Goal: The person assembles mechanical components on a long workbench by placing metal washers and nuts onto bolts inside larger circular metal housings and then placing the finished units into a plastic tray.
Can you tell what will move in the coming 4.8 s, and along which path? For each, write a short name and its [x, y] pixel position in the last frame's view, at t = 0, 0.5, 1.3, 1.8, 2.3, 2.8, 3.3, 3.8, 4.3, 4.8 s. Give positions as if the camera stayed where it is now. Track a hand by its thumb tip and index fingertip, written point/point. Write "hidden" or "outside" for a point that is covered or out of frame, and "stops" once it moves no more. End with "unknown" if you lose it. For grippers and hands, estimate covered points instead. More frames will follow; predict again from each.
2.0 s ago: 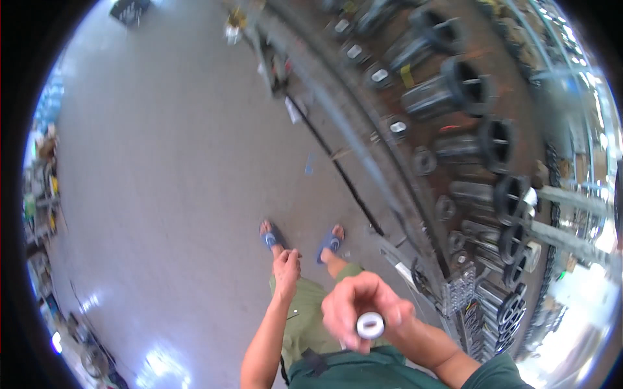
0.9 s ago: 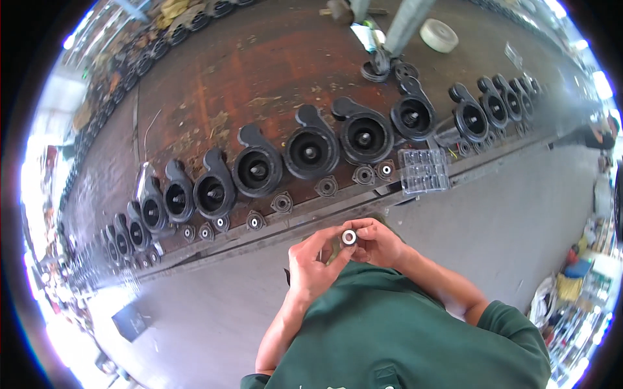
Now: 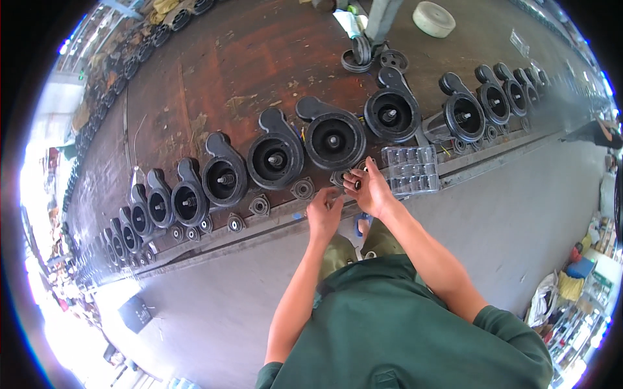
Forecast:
white ring seal with black rim: [330, 196] [343, 177] stops
white ring seal with black rim: [357, 185] hidden hidden hidden [336, 205] [313, 216] [310, 187] [310, 185] [303, 190] [303, 190]
white ring seal with black rim: hidden hidden hidden hidden [326, 213] [305, 232] [284, 227] [282, 226] [280, 230] [265, 203]
left hand: [340, 198]/[335, 192] [344, 183]/[339, 176] [341, 186]/[337, 177] [342, 185]/[338, 178] [315, 192]/[335, 192] [302, 228]/[311, 209] [279, 218]/[285, 210] [273, 210]/[288, 210] [266, 211]/[288, 210] [258, 223]/[268, 224]
right hand: [368, 158]/[353, 172] [368, 157]/[348, 169] [370, 192]/[362, 194] [365, 195]/[359, 197] [348, 219]/[348, 203] [316, 219]/[315, 213] [312, 182]/[318, 180] [313, 191]/[316, 182] [286, 232]/[280, 217] [267, 208]/[266, 197]

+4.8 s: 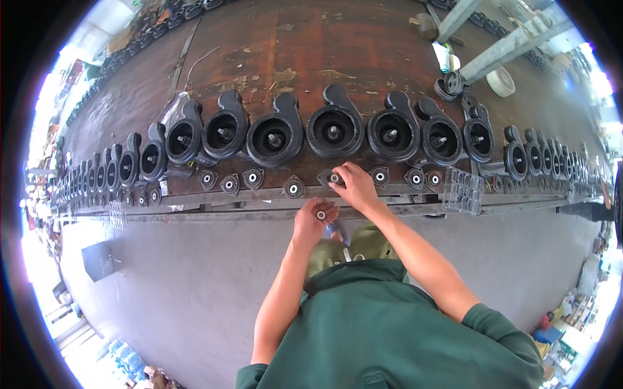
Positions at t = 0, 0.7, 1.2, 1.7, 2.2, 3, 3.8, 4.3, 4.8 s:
white ring seal with black rim: [320, 215] [338, 213] [451, 212] [486, 183] [489, 183] [491, 182] hidden hidden hidden
clear plastic compartment tray: [462, 192] [462, 192] [462, 192] [462, 192] [462, 192] [458, 195] [331, 42] [184, 106] hidden
clear plastic tray lid: [175, 107] [175, 107] [175, 107] [175, 107] [175, 107] [175, 107] [175, 107] [175, 107] [177, 122]
left hand: [313, 198]/[323, 202] [324, 194]/[341, 195] [438, 189]/[440, 197] [425, 211]/[423, 211] [401, 212]/[403, 213] [333, 244]/[337, 242] [227, 280]/[234, 275] [229, 330]/[234, 331] [219, 334]/[226, 336]
right hand: [333, 185]/[336, 173] [346, 206]/[345, 190] [450, 211]/[454, 198] [488, 185]/[494, 181] [491, 185]/[497, 181] [464, 202]/[469, 196] [372, 54]/[366, 65] [188, 82]/[199, 67] [180, 108]/[181, 107]

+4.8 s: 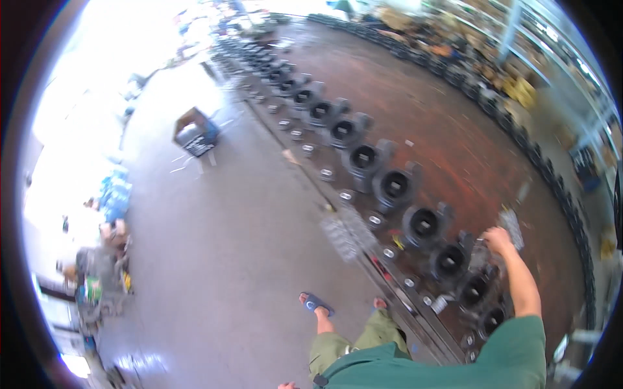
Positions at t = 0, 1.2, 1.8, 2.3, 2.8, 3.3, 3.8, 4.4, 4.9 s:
clear plastic tray lid: [481, 255] [186, 229] [179, 162] [180, 122] [190, 84] [203, 60] [214, 64] stops
left hand: [292, 382]/[291, 383] [188, 232]/[190, 234] [174, 168]/[176, 169] [171, 126]/[173, 127] [185, 88]/[186, 89] [201, 64]/[203, 64] [217, 66]/[216, 69] stops
right hand: [486, 241]/[486, 240] [201, 102]/[207, 97] [220, 49]/[219, 42] [270, 55]/[274, 49] [266, 41]/[270, 42] [203, 56]/[212, 51] [217, 67]/[224, 65] stops

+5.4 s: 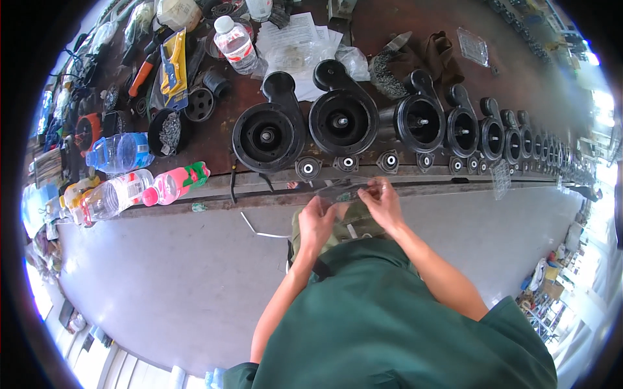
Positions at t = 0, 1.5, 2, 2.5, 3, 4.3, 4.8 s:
clear plastic tray lid: [343, 197] [320, 214] [320, 214] [319, 215] [327, 205] [329, 187] [325, 186]
left hand: [335, 206]/[327, 209] [318, 190]/[298, 163] [320, 189]/[300, 163] [313, 203]/[302, 194] [310, 188]/[301, 195] [312, 166]/[295, 168] [308, 166]/[294, 165]
right hand: [360, 191]/[371, 184] [317, 168]/[318, 166] [324, 170]/[325, 164] [317, 170]/[316, 167] [327, 187]/[333, 171] [319, 160]/[332, 154] [315, 161]/[329, 153]

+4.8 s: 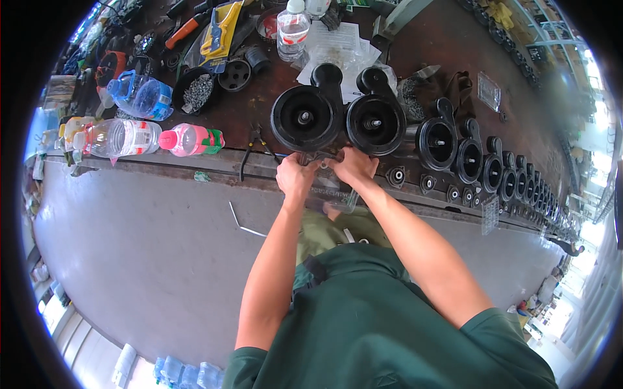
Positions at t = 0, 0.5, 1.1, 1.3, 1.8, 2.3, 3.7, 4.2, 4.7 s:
clear plastic tray lid: [331, 187] [329, 191] [331, 190] [329, 187] [327, 186] [367, 194] stops
left hand: [320, 164]/[306, 160] [321, 164]/[308, 161] [321, 166]/[307, 163] [317, 170]/[305, 162] [316, 170]/[304, 168] [355, 176]/[342, 174] stops
right hand: [327, 161]/[341, 158] [328, 161]/[343, 150] [328, 162]/[339, 160] [328, 167]/[339, 161] [329, 170]/[338, 165] [366, 172]/[372, 167] [367, 166]/[375, 163] [359, 165]/[368, 163] [359, 166]/[369, 162]

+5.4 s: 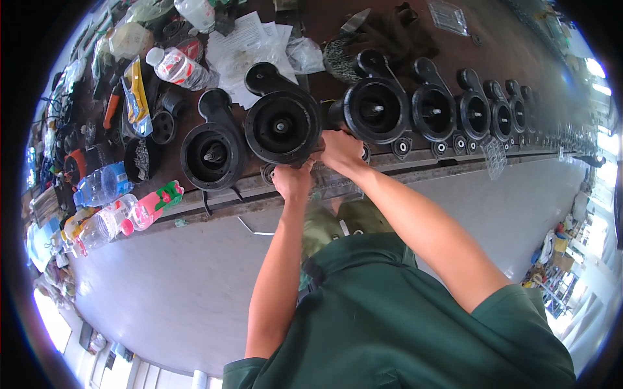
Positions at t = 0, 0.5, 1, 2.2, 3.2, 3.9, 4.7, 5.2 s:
clear plastic tray lid: [335, 178] [361, 177] [358, 181] [362, 180] [361, 181] [364, 179] [314, 218] [243, 242]
left hand: [313, 162]/[296, 163] [347, 152]/[334, 154] [337, 159]/[331, 160] [349, 153]/[335, 155] [353, 160]/[338, 158] [351, 157]/[339, 153] [288, 209]/[291, 198] [242, 221]/[240, 219]
right hand: [315, 154]/[324, 147] [364, 152]/[363, 147] [361, 156]/[357, 150] [358, 153]/[363, 150] [358, 161]/[365, 151] [362, 157]/[364, 149] [315, 165]/[322, 161] [281, 207]/[287, 204]

